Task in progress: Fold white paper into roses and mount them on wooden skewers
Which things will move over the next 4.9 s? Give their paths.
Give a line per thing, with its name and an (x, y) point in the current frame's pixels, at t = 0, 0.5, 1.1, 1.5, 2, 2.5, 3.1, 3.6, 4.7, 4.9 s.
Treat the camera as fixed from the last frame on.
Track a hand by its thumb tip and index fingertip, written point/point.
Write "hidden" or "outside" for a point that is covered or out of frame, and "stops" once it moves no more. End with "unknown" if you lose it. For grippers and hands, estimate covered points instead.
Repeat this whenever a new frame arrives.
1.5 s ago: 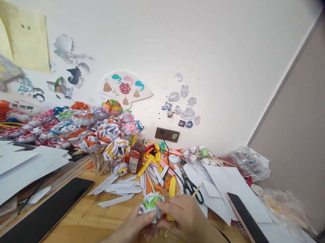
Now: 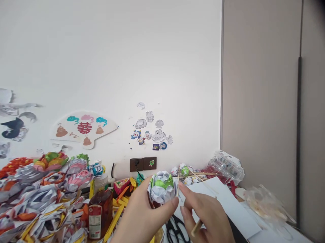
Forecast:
white and green paper rose: (162, 188) (164, 189) (170, 194) (169, 193) (168, 194) (166, 195) (165, 193) (166, 192) (170, 192) (171, 192)
wooden skewer: (203, 217) (199, 209) (206, 204) (206, 201) (203, 210) (196, 203) (202, 208) (201, 208) (193, 210) (193, 210)
left hand: (175, 194)/(173, 189) (176, 195)/(174, 189) (183, 204)/(180, 193) (180, 203)/(179, 191) (175, 202)/(175, 193) (176, 206)/(173, 201) (173, 203)/(171, 196) (164, 204)/(163, 188) (159, 212)/(164, 187) (163, 213)/(165, 186)
right hand: (183, 210)/(175, 185) (182, 202)/(173, 194) (185, 198)/(184, 209) (181, 201)/(177, 206) (183, 202)/(178, 211) (179, 203)/(178, 207) (179, 201)/(176, 210) (178, 202)/(173, 206) (174, 204)/(173, 213) unknown

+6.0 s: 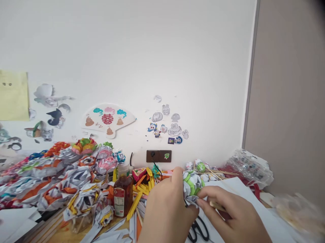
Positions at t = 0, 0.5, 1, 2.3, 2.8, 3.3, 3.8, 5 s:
white and green paper rose: (192, 186) (192, 187) (192, 188) (196, 191) (194, 192) (194, 191) (195, 194) (163, 192)
wooden skewer: (219, 207) (218, 210) (228, 206) (225, 207) (242, 216) (240, 216) (235, 217) (200, 213)
left hand: (185, 202)/(187, 185) (188, 200)/(186, 187) (189, 202)/(188, 181) (186, 204)/(188, 179) (180, 203)/(188, 181) (181, 202)/(187, 183) (181, 205)/(188, 186) (148, 211)/(158, 186)
right hand: (200, 196)/(198, 203) (203, 199)/(200, 208) (209, 195)/(202, 199) (208, 203)/(214, 224) (207, 202)/(205, 213) (210, 200)/(210, 219) (203, 202)/(207, 216) (179, 204)/(170, 215)

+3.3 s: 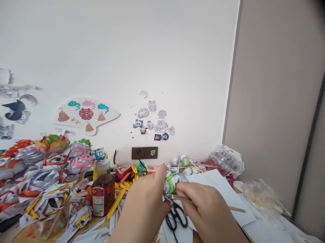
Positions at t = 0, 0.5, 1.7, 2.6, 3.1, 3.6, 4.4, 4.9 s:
white and green paper rose: (172, 185) (172, 188) (140, 189) (145, 194) (144, 206) (145, 197) (144, 188) (148, 190)
wooden skewer: (208, 204) (205, 205) (173, 205) (184, 191) (183, 197) (185, 195) (178, 196) (180, 196)
left hand: (159, 197)/(166, 178) (158, 200)/(167, 181) (125, 209)/(136, 184) (135, 212)/(145, 189) (136, 219)/(151, 198) (146, 211)/(150, 191) (141, 201)/(146, 182) (137, 202)/(148, 184)
right hand: (184, 192)/(183, 209) (179, 194)/(181, 207) (155, 199)/(145, 211) (154, 187)/(152, 192) (155, 194)/(153, 205) (160, 190)/(155, 198) (155, 190)/(143, 188) (158, 190)/(151, 199)

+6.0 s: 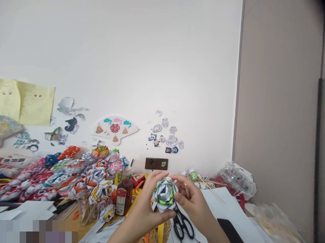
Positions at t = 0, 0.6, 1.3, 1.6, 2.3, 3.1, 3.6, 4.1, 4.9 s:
white and green paper rose: (165, 194) (133, 188) (141, 168) (137, 166) (150, 170) (130, 165) (123, 166) (118, 165) (120, 164)
wooden skewer: (187, 191) (162, 205) (162, 199) (169, 217) (187, 195) (184, 225) stops
left hand: (171, 210)/(170, 177) (136, 188)/(138, 188) (137, 166)/(148, 164) (132, 164)/(140, 160) (148, 169)/(157, 170) (127, 165)/(132, 158) (120, 165)/(123, 161) (114, 164)/(120, 161) (118, 162)/(125, 159)
right hand: (175, 194)/(169, 180) (159, 211)/(153, 203) (163, 196)/(153, 193) (164, 192)/(157, 196) (206, 168)/(206, 170) (160, 211)/(155, 212) (144, 207)/(147, 202) (138, 195)/(141, 190) (195, 169)/(194, 172)

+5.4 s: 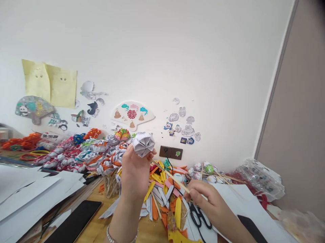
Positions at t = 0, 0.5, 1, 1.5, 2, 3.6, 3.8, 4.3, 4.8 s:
white and green paper rose: (144, 144) (139, 143) (143, 146) (160, 150) (180, 158) (176, 156) (172, 154) (166, 153) (165, 154)
wooden skewer: (173, 178) (153, 197) (149, 200) (178, 199) (191, 207) (191, 197) (184, 192) (188, 206) (181, 204)
yellow hot glue gun: (176, 236) (172, 229) (179, 215) (220, 177) (221, 198) (220, 197) (213, 195) (186, 210) hidden
left hand: (134, 142)/(144, 141) (128, 144)/(140, 138) (132, 148)/(142, 140) (151, 146)/(161, 143) (171, 153)/(179, 148) (175, 158)/(172, 146) (171, 155)/(169, 144) (161, 149)/(168, 143) (158, 148)/(168, 145)
right hand: (189, 188)/(188, 203) (173, 218)/(171, 209) (183, 219)/(182, 220) (212, 182)/(207, 171) (211, 200)/(201, 197) (208, 196)/(212, 206) (202, 193)/(213, 207) (193, 215)/(189, 202) unknown

